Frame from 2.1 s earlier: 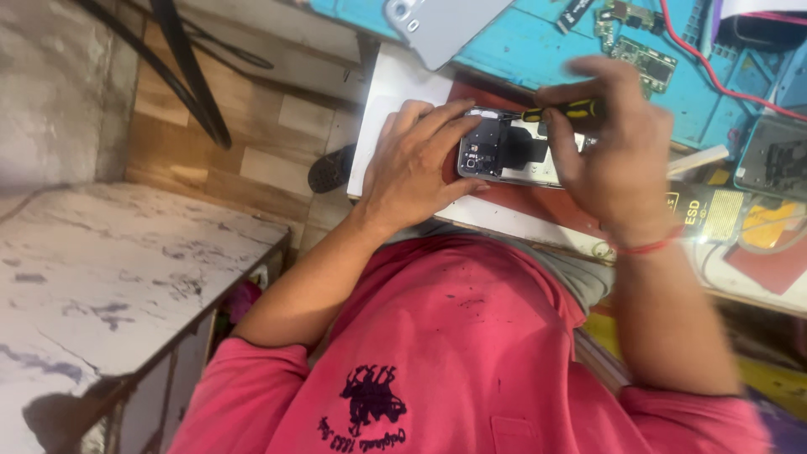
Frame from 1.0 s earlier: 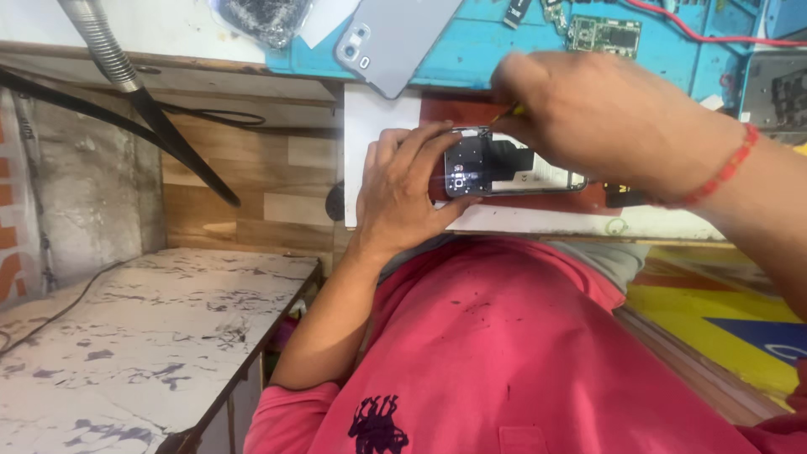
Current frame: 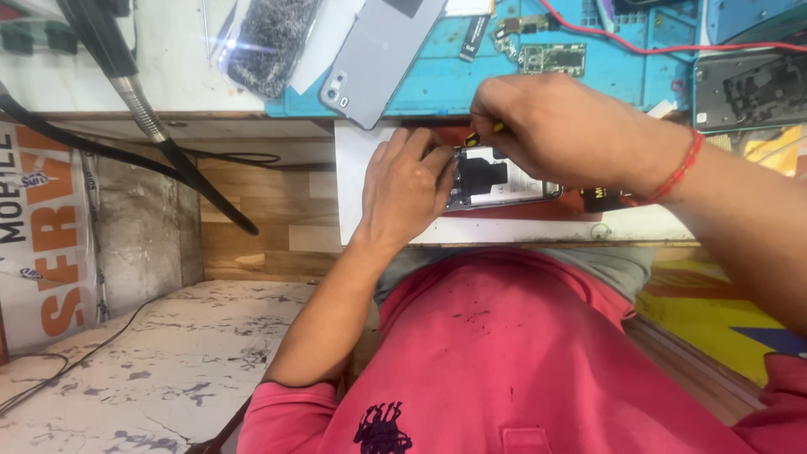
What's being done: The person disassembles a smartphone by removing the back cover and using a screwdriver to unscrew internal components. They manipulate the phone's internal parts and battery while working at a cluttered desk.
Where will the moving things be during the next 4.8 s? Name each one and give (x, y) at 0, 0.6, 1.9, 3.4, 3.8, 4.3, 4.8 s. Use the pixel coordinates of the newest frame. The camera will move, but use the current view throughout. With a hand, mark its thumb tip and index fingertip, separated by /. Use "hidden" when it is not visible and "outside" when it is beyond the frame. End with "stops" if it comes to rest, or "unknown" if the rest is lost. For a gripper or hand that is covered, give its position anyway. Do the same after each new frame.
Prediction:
black and yellow screwdriver: (489, 130) (538, 152) outside (501, 163) (491, 165) (451, 168) (460, 157)
left hand: (451, 167)/(450, 156) (434, 169)/(441, 160) (437, 151)/(436, 147) (443, 208)/(410, 165) stops
right hand: (490, 142)/(489, 125) (545, 170)/(545, 154) outside (494, 162)/(521, 145) (487, 165)/(513, 149) (475, 180)/(456, 170) (469, 176)/(456, 157)

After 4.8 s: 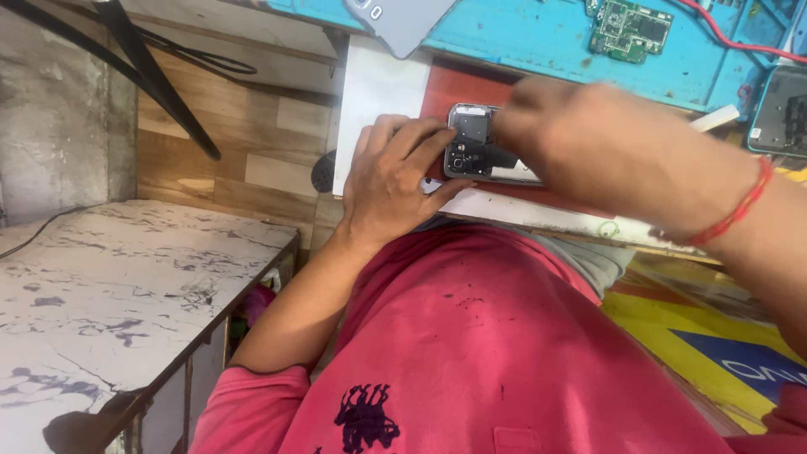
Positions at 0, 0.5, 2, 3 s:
black and yellow screwdriver: (520, 136) (530, 126) (523, 134) (641, 141)
left hand: (469, 185)/(452, 132) (500, 312)/(491, 294) (476, 179)/(472, 128) (481, 120)/(481, 122)
right hand: (524, 160)/(514, 134) (524, 137)/(545, 103) (510, 155)/(526, 121) (634, 152)/(680, 148)

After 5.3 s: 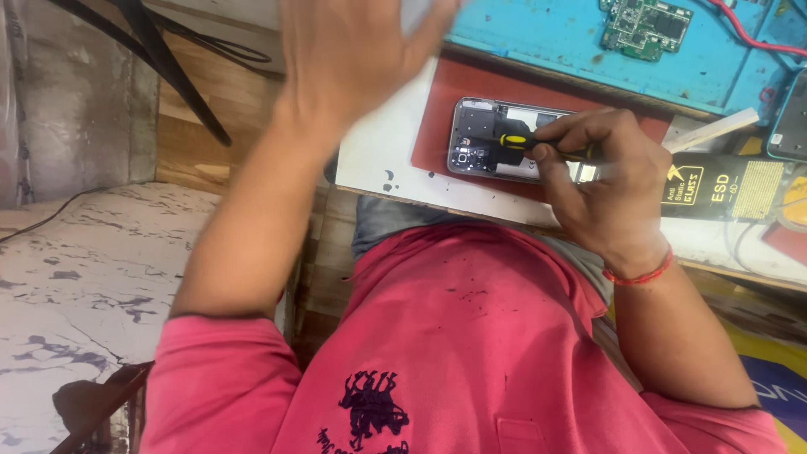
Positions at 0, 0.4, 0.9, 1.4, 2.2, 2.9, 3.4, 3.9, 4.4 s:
black and yellow screwdriver: (540, 145) (524, 134) (480, 114) (480, 115) (481, 117) (552, 129) (598, 146) (559, 129) (532, 118)
right hand: (542, 145)/(576, 141) (526, 139)/(549, 141) (502, 134)/(495, 110) (481, 128)/(493, 103) (497, 118)/(497, 98) (558, 140)/(575, 116) (601, 159)/(634, 145) (556, 133)/(594, 126) (532, 121)/(551, 118)

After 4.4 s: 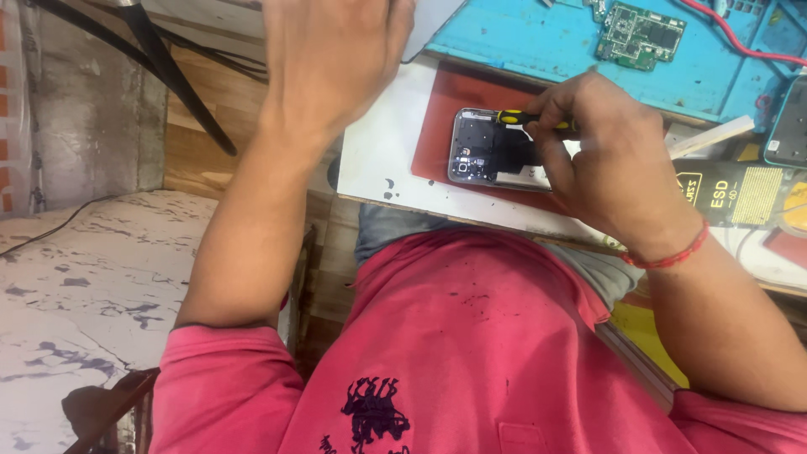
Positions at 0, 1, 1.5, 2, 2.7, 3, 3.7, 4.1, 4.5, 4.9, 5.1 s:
black and yellow screwdriver: (535, 120) (500, 83) (496, 80) (502, 82) (579, 107) (614, 155) (598, 177) (576, 180) (537, 112) (503, 115) (495, 114)
left hand: outside (484, 191)/(458, 106) (484, 191)/(461, 105) (488, 189)/(466, 104) (460, 121)/(460, 114) (457, 110)/(457, 110) (458, 103)/(459, 98) (464, 107)/(462, 94) outside (410, 79)/(391, 79) (431, 139)/(404, 132)
right hand: (535, 122)/(553, 119) (492, 103)/(516, 70) (510, 82)/(505, 55) (505, 91)/(512, 61) (580, 114)/(610, 101) (614, 162)/(649, 158) (598, 186)/(631, 182) (577, 188)/(612, 183) (535, 122)/(559, 118) (513, 134)/(514, 117) (492, 130)/(508, 105)

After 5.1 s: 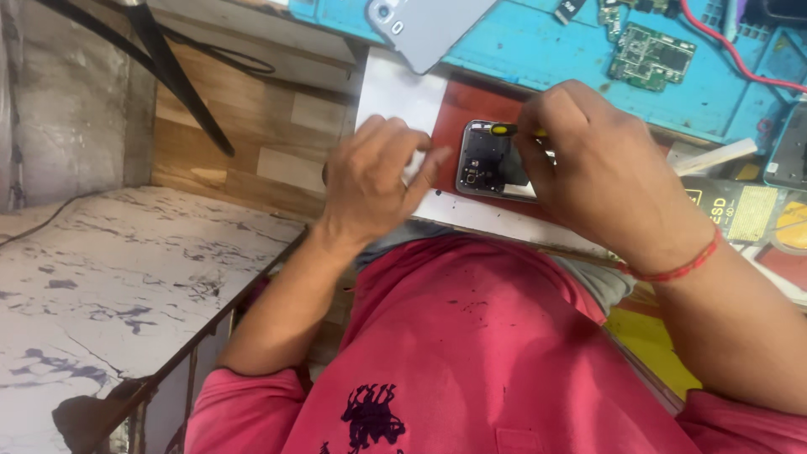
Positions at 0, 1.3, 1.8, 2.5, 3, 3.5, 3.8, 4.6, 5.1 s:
black and yellow screwdriver: (521, 130) (489, 104) (495, 100) (567, 125) (636, 198) (624, 202) (596, 191) (589, 180) (599, 203)
left hand: (452, 151)/(424, 143) (467, 197)/(453, 152) (469, 199)/(454, 152) (470, 142)/(466, 132) (462, 129)/(465, 123) (466, 134)/(467, 119) (469, 127)/(471, 115) unknown
right hand: (516, 146)/(535, 122) (496, 116)/(518, 85) (491, 112)/(505, 82) (568, 131)/(602, 121) (641, 210)/(681, 206) (623, 209)/(657, 222) (600, 200)/(630, 212) (591, 187)/(619, 196) (594, 202)/(638, 205)

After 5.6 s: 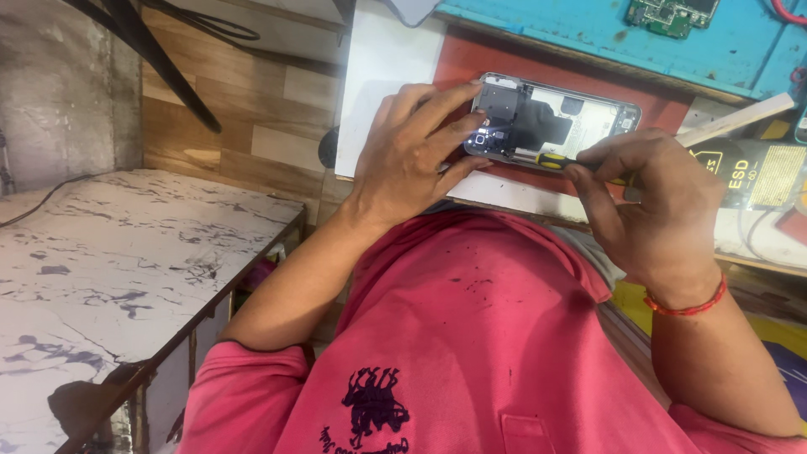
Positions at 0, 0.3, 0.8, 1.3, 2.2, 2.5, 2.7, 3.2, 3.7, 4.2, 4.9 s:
black and yellow screwdriver: (577, 166) (568, 164) (524, 154) (535, 144) (533, 141) (531, 143) (545, 147) (614, 153) outside (601, 158) (553, 176)
left hand: (483, 167)/(483, 117) (484, 167)/(483, 118) (484, 170)/(478, 122) (483, 164)/(476, 118) (483, 164)/(479, 116) (484, 166)/(482, 122) (485, 158)/(494, 144) (496, 153)/(482, 162) (507, 143)/(498, 132) (425, 12)/(416, 3) (468, 126)/(425, 121)
right hand: (573, 167)/(608, 171) (562, 163)/(589, 168) (555, 177)/(547, 164) (568, 166)/(572, 142) (550, 151)/(560, 124) (554, 151)/(562, 134) (572, 165)/(575, 150) (615, 168)/(653, 157) (776, 160)/outside (600, 168)/(638, 178) (548, 182)/(567, 185)

